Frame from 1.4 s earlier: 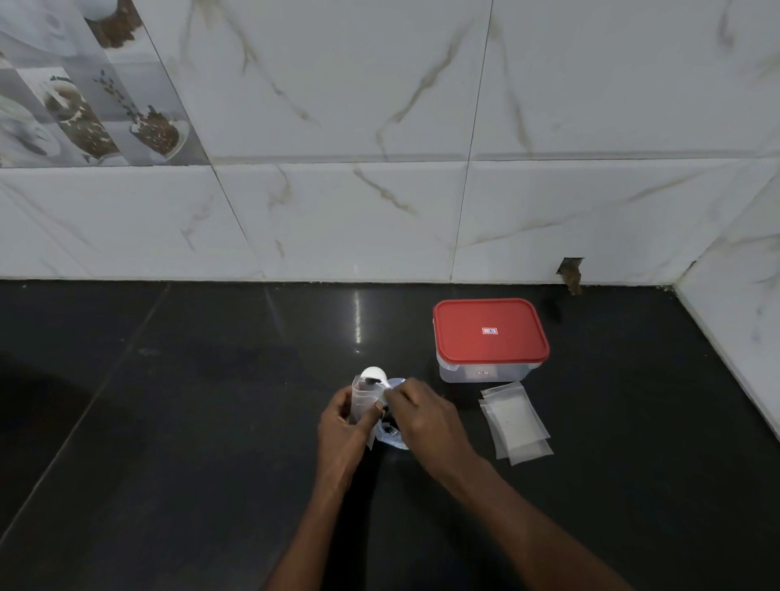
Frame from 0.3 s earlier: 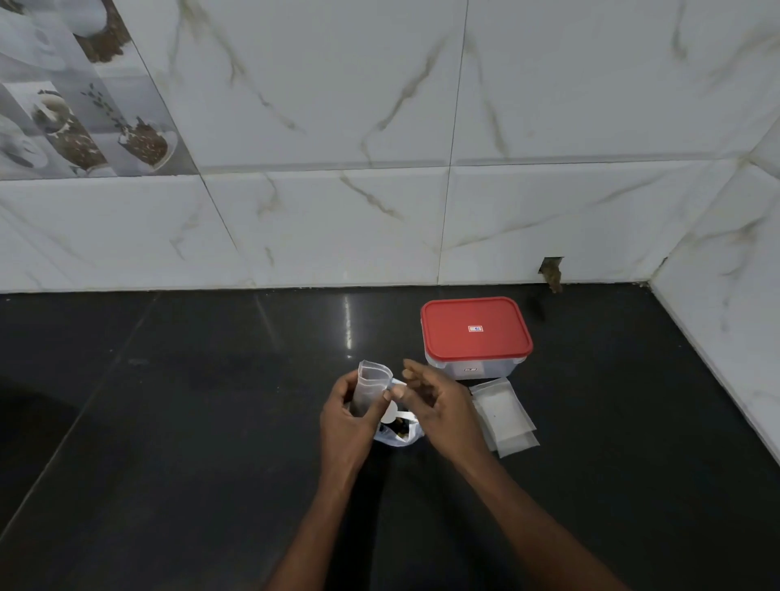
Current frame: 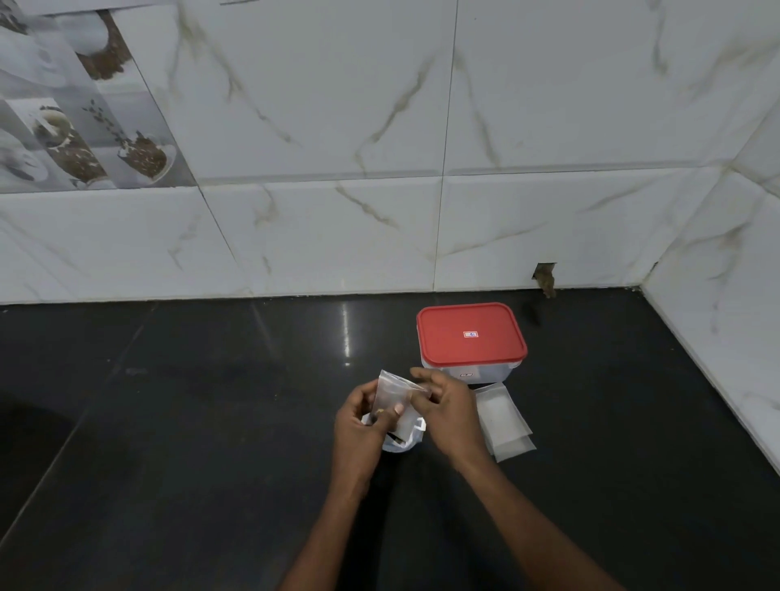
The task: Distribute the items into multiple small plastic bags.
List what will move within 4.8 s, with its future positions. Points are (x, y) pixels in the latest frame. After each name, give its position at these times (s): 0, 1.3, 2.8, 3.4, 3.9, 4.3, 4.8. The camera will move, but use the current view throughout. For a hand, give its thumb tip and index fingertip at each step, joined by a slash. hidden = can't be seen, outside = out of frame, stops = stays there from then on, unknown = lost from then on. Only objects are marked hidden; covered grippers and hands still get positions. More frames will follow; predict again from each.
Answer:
small clear zip bag: (395, 403) (446, 425) (434, 447) (447, 435) (469, 428) (481, 414) (462, 394)
left hand: (398, 406)/(389, 384) (417, 408)/(420, 414) (425, 415)/(423, 415) (428, 414)/(428, 417) (436, 413)/(439, 422) (439, 402)/(445, 401) (426, 419)/(446, 410)
right hand: (411, 394)/(412, 368) (421, 404)/(427, 403) (434, 414)/(434, 420) (448, 410)/(444, 411) (459, 409)/(456, 418) (465, 406)/(464, 399) (453, 416)/(456, 415)

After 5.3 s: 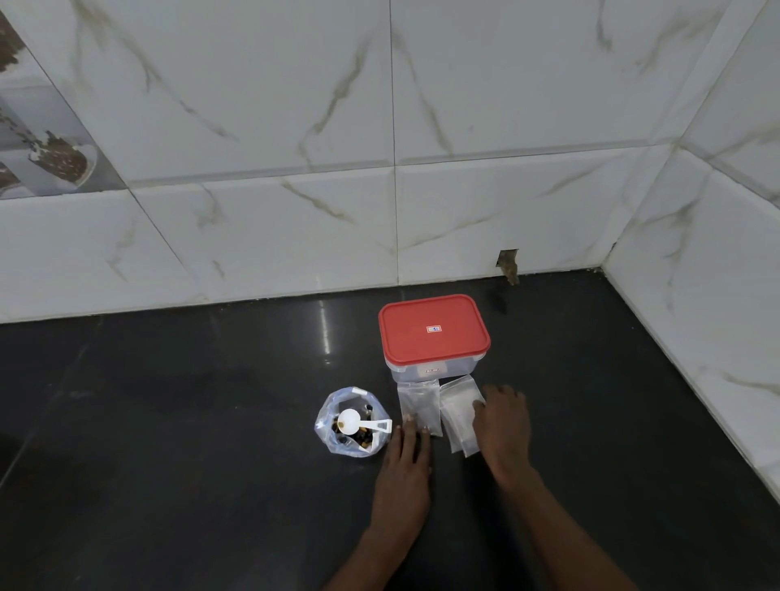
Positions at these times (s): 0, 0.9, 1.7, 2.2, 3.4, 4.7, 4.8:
white plastic measuring spoon: (360, 423) hidden hidden (354, 425) (354, 419) (344, 384) (357, 387)
small clear zip bag: (464, 411) (414, 435) (353, 415) (277, 401) (307, 420) (309, 413) (302, 417)
left hand: (430, 499)/(429, 448) (393, 405)/(393, 396) (399, 422)/(364, 367) (322, 397)/(309, 377) (319, 401)/(328, 399) (348, 414)/(326, 395) (336, 414)/(319, 399)
right hand: (479, 399)/(484, 389) (437, 432)/(429, 415) (392, 374)/(386, 380) (381, 414)/(392, 422) (367, 429)/(361, 432) (375, 408)/(366, 395) (382, 410)/(373, 400)

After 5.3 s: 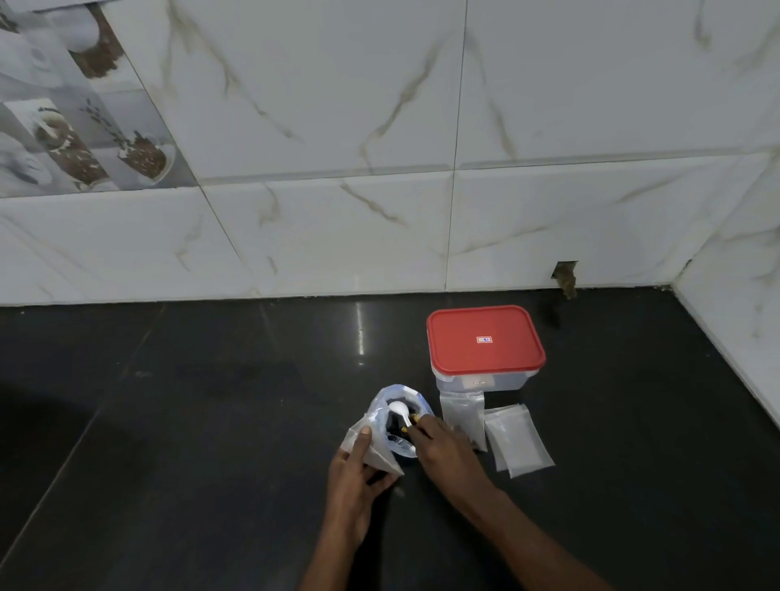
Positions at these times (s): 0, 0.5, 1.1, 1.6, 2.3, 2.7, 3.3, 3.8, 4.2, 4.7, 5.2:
white plastic measuring spoon: (402, 412) (413, 426) (404, 400) (413, 393) (404, 429) (420, 427) (398, 408) (424, 397) (411, 429) hidden hidden
small clear zip bag: (372, 447) (373, 441) (375, 436) (376, 436) (373, 447) (377, 445) (375, 431) (374, 432) (373, 421) (424, 432) (439, 437)
left hand: (371, 430)/(379, 425) (381, 424)/(383, 418) (396, 436)/(380, 418) (397, 437)/(379, 417) (382, 429)/(384, 421) (390, 431)/(388, 422) (394, 436)/(379, 412) (394, 434)/(377, 410) (394, 425)/(374, 401) (429, 431)/(421, 405) (447, 444)/(445, 419)
right hand: (422, 466)/(406, 440) (439, 424)/(430, 428) (428, 422)/(417, 413) (434, 429)/(427, 416) (429, 442)/(422, 442) (446, 421)/(438, 427) (421, 424)/(409, 417) (447, 417)/(441, 410) (434, 426)/(437, 419) (438, 416)/(436, 399) (456, 401)/(458, 380)

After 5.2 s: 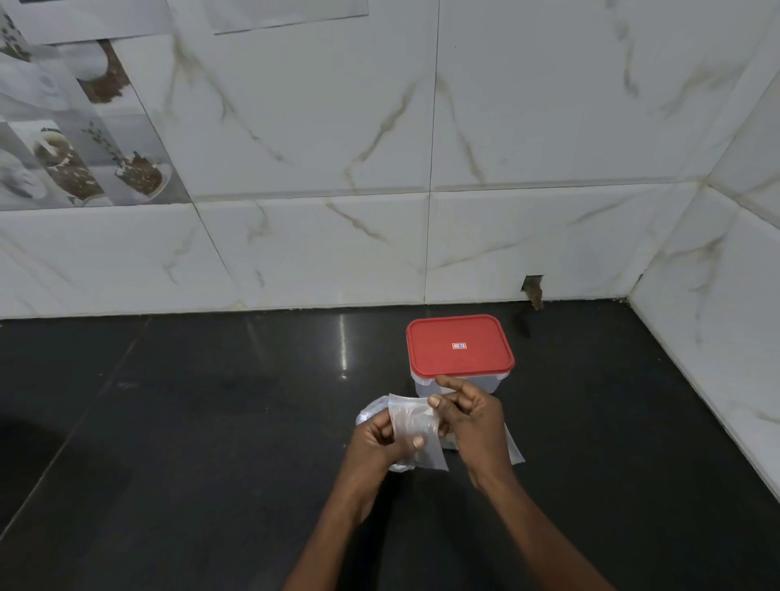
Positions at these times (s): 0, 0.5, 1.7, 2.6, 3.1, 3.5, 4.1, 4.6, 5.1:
small clear zip bag: (417, 431) (417, 430) (421, 437) (413, 442) (414, 440) (449, 416) (450, 425) (442, 408) (442, 408)
small clear zip bag: (513, 448) (513, 448) (513, 448) (513, 448) (513, 448) (513, 448) (513, 448) (491, 425) (490, 416)
left hand: (424, 437)/(422, 416) (401, 411)/(407, 407) (407, 421)/(411, 428) (404, 425)/(405, 404) (410, 424)/(403, 398) (429, 401)/(435, 400) (416, 404)/(424, 391) (447, 497)/(453, 477) (455, 405)/(462, 413)
right hand: (431, 398)/(434, 378) (415, 410)/(415, 401) (413, 414)/(411, 414) (420, 422)/(415, 423) (430, 423)/(428, 424) (465, 404)/(461, 404) (463, 439)/(457, 441) (503, 433)/(507, 421) (497, 424)/(496, 416)

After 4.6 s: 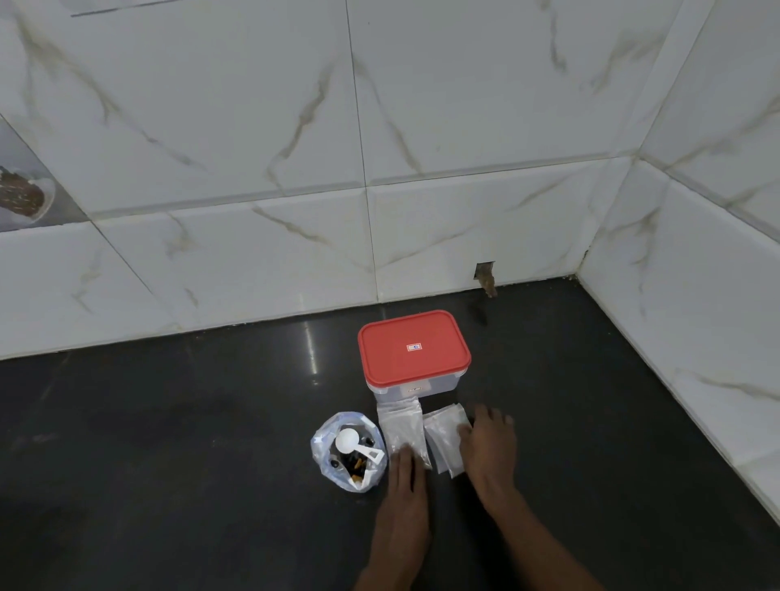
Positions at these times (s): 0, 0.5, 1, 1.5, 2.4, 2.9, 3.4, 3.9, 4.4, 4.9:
white plastic measuring spoon: (357, 446) (357, 446) hidden hidden (353, 445) (350, 451) (355, 459) (358, 441) (356, 450) (366, 422)
small clear zip bag: (448, 436) (436, 446) (387, 472) (382, 481) (248, 468) (265, 490) (269, 490) (279, 502) (296, 492) (289, 482)
left hand: (415, 510)/(421, 485) (413, 415)/(421, 422) (392, 428)/(385, 406) (385, 424)/(389, 404) (311, 439)/(296, 426) (309, 460)/(317, 461) (314, 453)/(324, 455) (316, 465)/(322, 460) (327, 461)/(335, 455) (342, 464)/(324, 456)
right hand: (467, 431)/(470, 418) (458, 428)/(456, 421) (423, 448)/(420, 437) (415, 411)/(417, 424) (368, 450)/(379, 447) (365, 458)/(366, 456) (364, 482)/(361, 476) (369, 480)/(366, 469) (379, 449)/(374, 459) (392, 427)/(387, 441)

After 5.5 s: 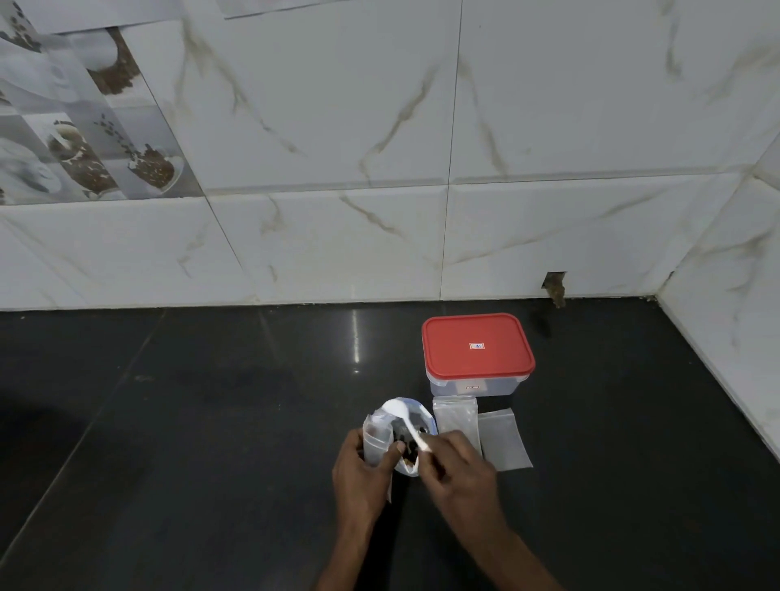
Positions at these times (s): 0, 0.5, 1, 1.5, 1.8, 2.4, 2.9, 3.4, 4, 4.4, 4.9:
white plastic measuring spoon: (403, 417) (407, 431) (407, 429) (420, 435) (427, 420) (399, 446) (401, 428) (418, 439) (421, 421) (401, 449) (430, 431)
small clear zip bag: (378, 444) (388, 476) (391, 472) (391, 470) (386, 466) (389, 461) (384, 461) (385, 460) (394, 458) (392, 461) (388, 459)
left hand: (398, 443)/(382, 435) (399, 452)/(401, 448) (399, 450)/(402, 444) (404, 449)/(403, 443) (412, 457)/(406, 452) (408, 454)/(397, 458) (403, 455)/(406, 451) (405, 457)/(407, 453) (416, 458)/(405, 445) (410, 455)/(401, 461) (417, 462)/(396, 457)
right hand: (429, 443)/(425, 436) (421, 436)/(416, 432) (426, 465)/(420, 457) (441, 434)/(440, 447) (454, 425)/(449, 433) (426, 470)/(420, 458) (421, 445)/(412, 434) (435, 436)/(443, 451) (450, 428)/(447, 439) (422, 475)/(416, 464) (448, 445)/(441, 443)

